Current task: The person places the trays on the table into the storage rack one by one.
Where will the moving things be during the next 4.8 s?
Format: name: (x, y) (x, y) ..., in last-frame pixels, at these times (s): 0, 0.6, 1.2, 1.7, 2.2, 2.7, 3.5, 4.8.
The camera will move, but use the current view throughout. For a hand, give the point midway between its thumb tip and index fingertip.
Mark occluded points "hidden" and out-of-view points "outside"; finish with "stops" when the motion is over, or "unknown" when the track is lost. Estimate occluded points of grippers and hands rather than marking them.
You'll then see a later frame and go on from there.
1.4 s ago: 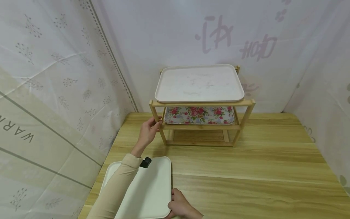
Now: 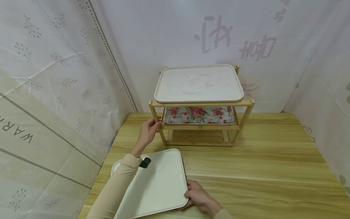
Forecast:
plain cream-white rectangular tray: (149, 182) (161, 178) (174, 171) (184, 169) (194, 166) (198, 162) (198, 153) (198, 141)
right hand: (176, 192) (188, 188) (203, 182) unknown

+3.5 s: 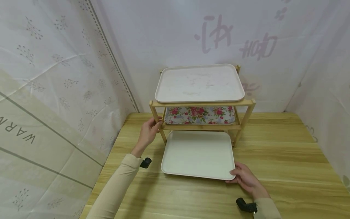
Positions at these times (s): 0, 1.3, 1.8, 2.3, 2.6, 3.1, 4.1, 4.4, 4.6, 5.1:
plain cream-white rectangular tray: (199, 153) (199, 141) (200, 141) (200, 141) (199, 141) (199, 137) (199, 133) stops
right hand: (223, 169) (227, 159) (223, 156) (222, 160) (221, 161) (219, 155) (218, 146) (218, 145) stops

